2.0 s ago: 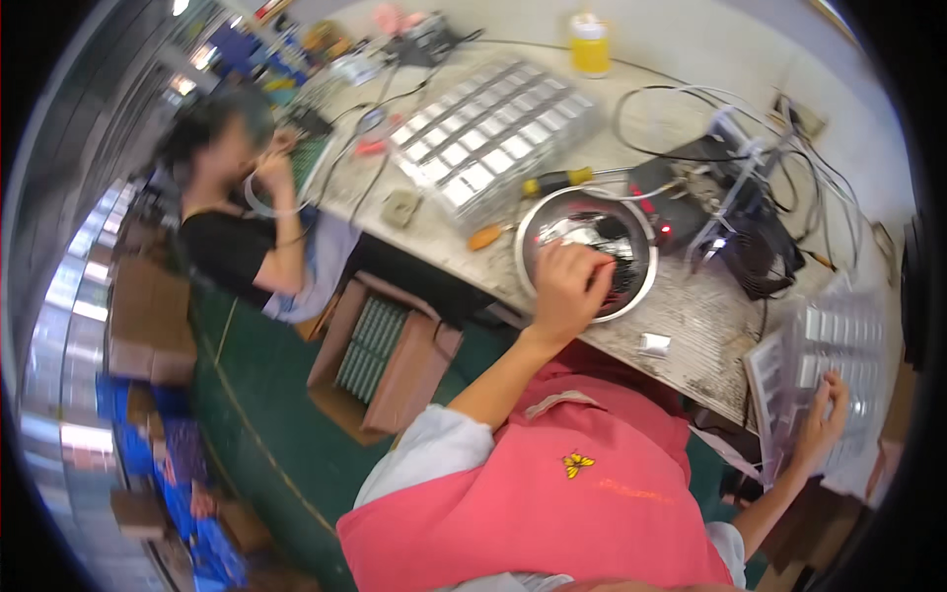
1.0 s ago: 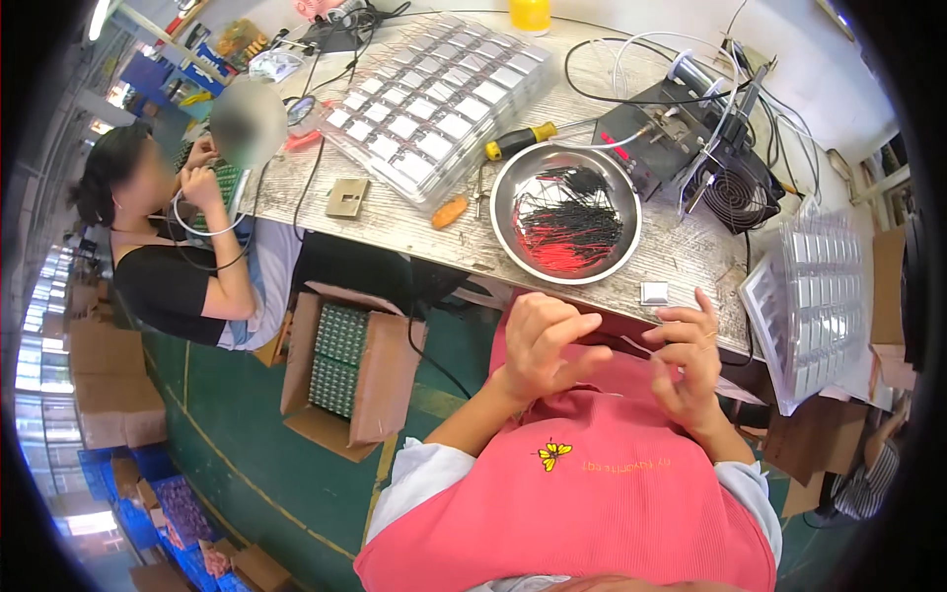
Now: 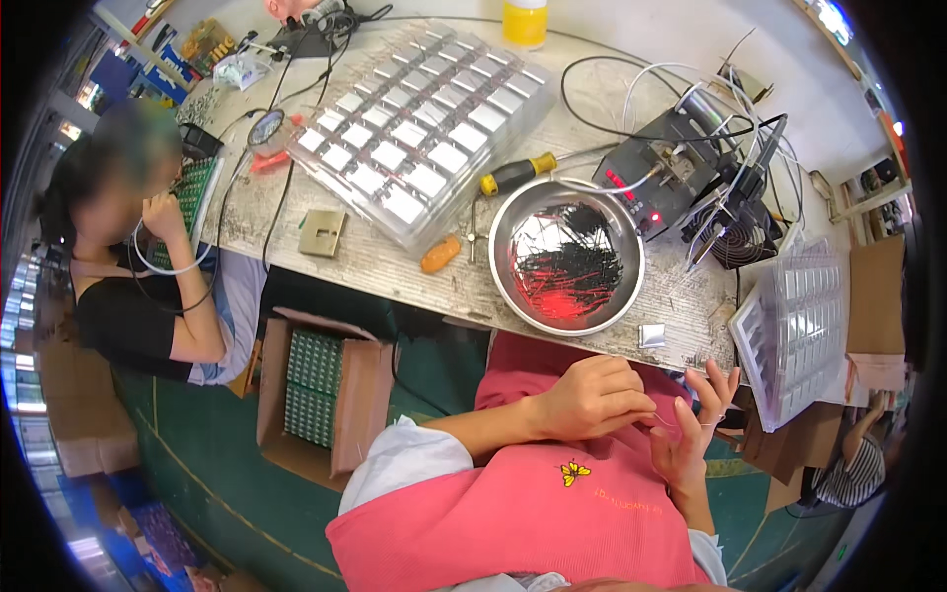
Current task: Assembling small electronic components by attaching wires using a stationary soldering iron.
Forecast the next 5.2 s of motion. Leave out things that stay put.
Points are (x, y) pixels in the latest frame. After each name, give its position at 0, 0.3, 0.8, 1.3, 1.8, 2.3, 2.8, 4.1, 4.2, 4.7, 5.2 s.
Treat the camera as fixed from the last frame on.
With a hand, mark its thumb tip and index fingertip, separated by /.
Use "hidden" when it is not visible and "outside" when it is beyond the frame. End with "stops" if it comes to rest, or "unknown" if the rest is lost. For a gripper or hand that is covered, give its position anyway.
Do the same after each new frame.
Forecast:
thin short wire piece: (661, 422) (671, 411) (669, 401) (669, 406) (663, 404) (657, 400) (654, 394) (683, 380) hidden hidden hidden
left hand: (642, 414)/(647, 402) (660, 414)/(662, 403) (659, 410)/(661, 404) (658, 413)/(662, 406) (650, 411)/(649, 402) (646, 406)/(642, 401) (645, 401)/(633, 392) (683, 363)/(623, 298) (644, 334)/(593, 283) (557, 272)/(550, 237) (535, 283)/(531, 262)
right hand: (647, 423)/(668, 400) (668, 407)/(671, 402) (666, 401)/(669, 400) (670, 404)/(672, 403) (660, 405)/(668, 403) (656, 400)/(660, 397) (658, 393)/(661, 391) (685, 385)/(689, 376) (688, 389)/(692, 381) (769, 389)/(762, 394) (808, 335)/(817, 333)

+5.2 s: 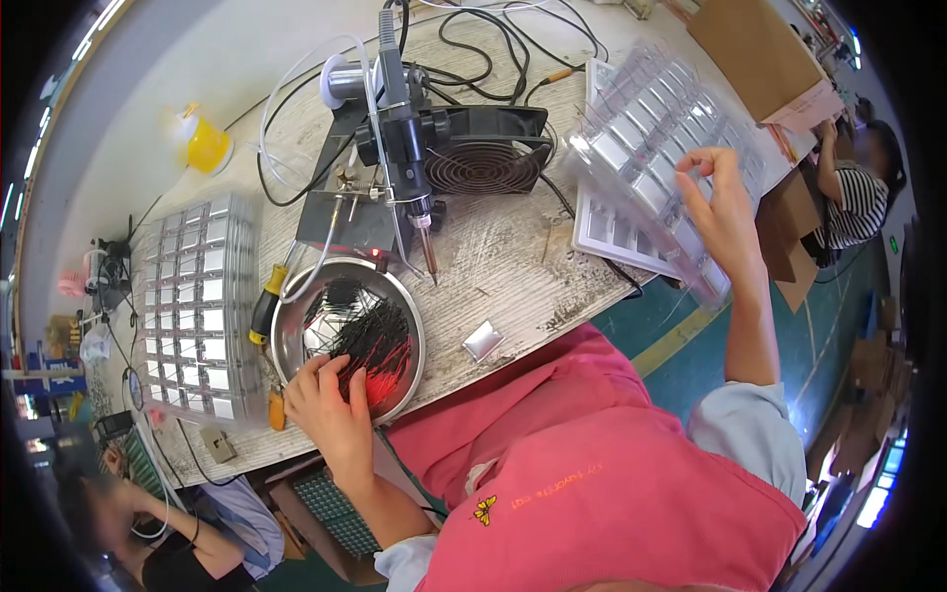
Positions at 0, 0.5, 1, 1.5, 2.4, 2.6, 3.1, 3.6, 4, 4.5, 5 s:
small silver pouch battery: hidden hidden hidden (682, 183) (682, 183) (678, 183) (664, 217) (564, 286) (557, 275) (558, 282) (525, 294)
left hand: (358, 375)/(341, 362) (331, 375)/(319, 364) (356, 372)/(350, 364) (357, 373)/(351, 370) (361, 357)/(356, 353) (364, 351)/(358, 348) (360, 355)/(353, 354) (363, 363)/(359, 349) (359, 364)/(354, 357) (368, 361)/(362, 358) (367, 360)/(364, 349)
right hand: (687, 176)/(698, 165) (674, 187)/(679, 176) (666, 187)/(675, 177) (670, 184)/(680, 177) (674, 184)/(685, 183) (671, 187)/(683, 185) (671, 225)/(698, 233) (568, 286)/(595, 276) (572, 280)/(594, 269) (609, 253)/(604, 267) (548, 305)/(557, 298)

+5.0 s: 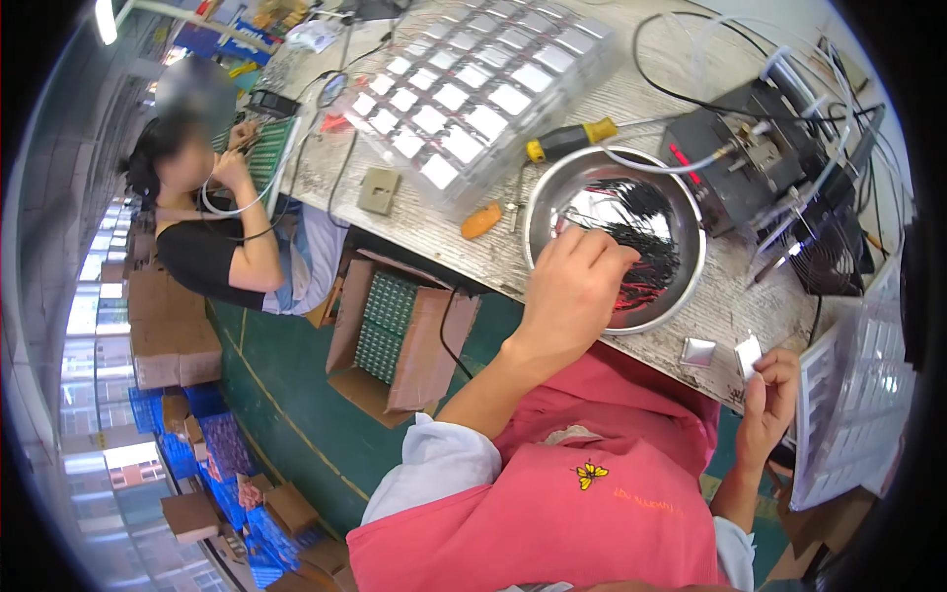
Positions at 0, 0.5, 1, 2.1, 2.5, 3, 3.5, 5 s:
small silver pouch battery: (749, 355) (735, 337) (739, 336) (748, 301) (750, 303) (746, 305) stops
short red wire: hidden (659, 292) (699, 302) (718, 283) (722, 283) (721, 287) (720, 287) (705, 322)
left hand: (619, 268)/(629, 259) (644, 296)/(647, 288) (675, 313)/(688, 308) (699, 290)/(706, 282) (702, 290)/(712, 283) (703, 292)/(711, 287) (703, 292)/(709, 287) (694, 290)/(699, 279)
right hand: (752, 381)/(759, 384) (722, 364)/(738, 364) (733, 350)/(751, 357) (735, 314)/(753, 323) (735, 317)/(752, 326) (730, 318)/(747, 330) (729, 320)/(747, 329) (733, 315)/(751, 321)

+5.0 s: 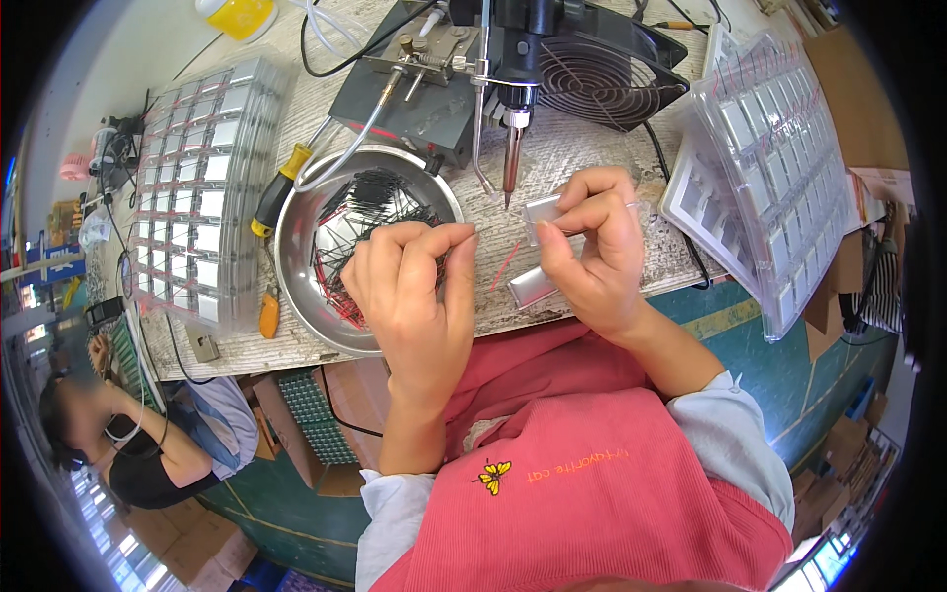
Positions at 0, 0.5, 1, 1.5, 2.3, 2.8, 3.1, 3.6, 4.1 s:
small silver pouch battery: (545, 216) (536, 211) (541, 212) (544, 215) (583, 201) (605, 210) (618, 215) (612, 222) (632, 200)
short red wire: (506, 263) (500, 256) (507, 246) (513, 245) hidden hidden hidden hidden hidden
short black wire: (481, 231) (490, 216) (497, 212) (504, 217) (545, 210) (563, 219) (573, 224) hidden hidden
left hand: (469, 242)/(462, 231) (475, 234)/(465, 223) (486, 231)/(476, 221) (488, 239)/(482, 228) (503, 241)/(489, 241) (345, 465)/(316, 489) outside (243, 420)/(245, 408) (172, 378)/(154, 376)
right hand: (537, 230)/(559, 223) (529, 225)/(550, 219) (530, 228)/(552, 225) (534, 232)/(555, 227) (583, 216)/(597, 217) (612, 228)/(624, 232) (621, 227)/(632, 231) (619, 233)/(628, 238) (637, 207)/(648, 215)

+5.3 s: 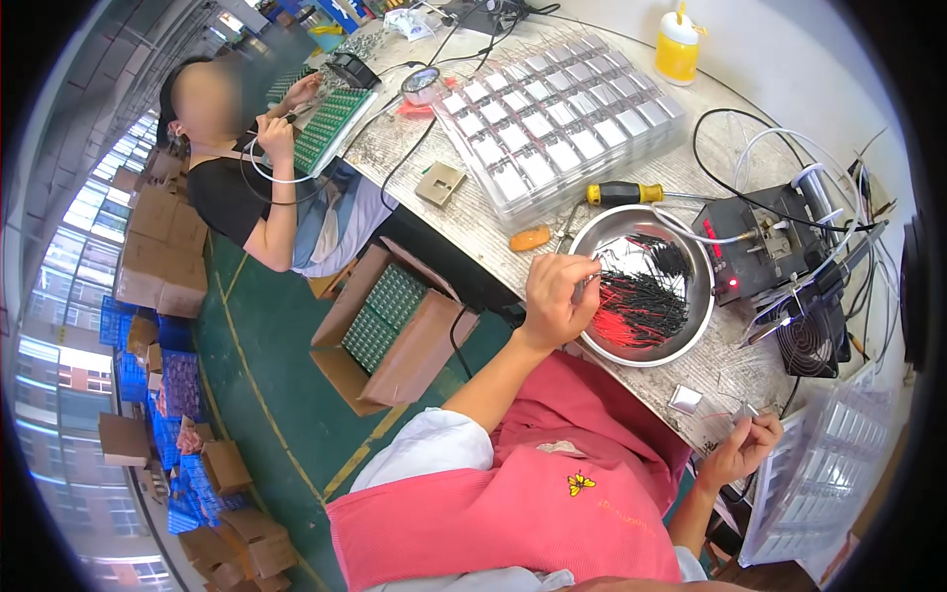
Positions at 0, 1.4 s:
small silver pouch battery: (746, 414) (794, 468)
right hand: (744, 421)/(746, 430) (778, 477)/(785, 492)

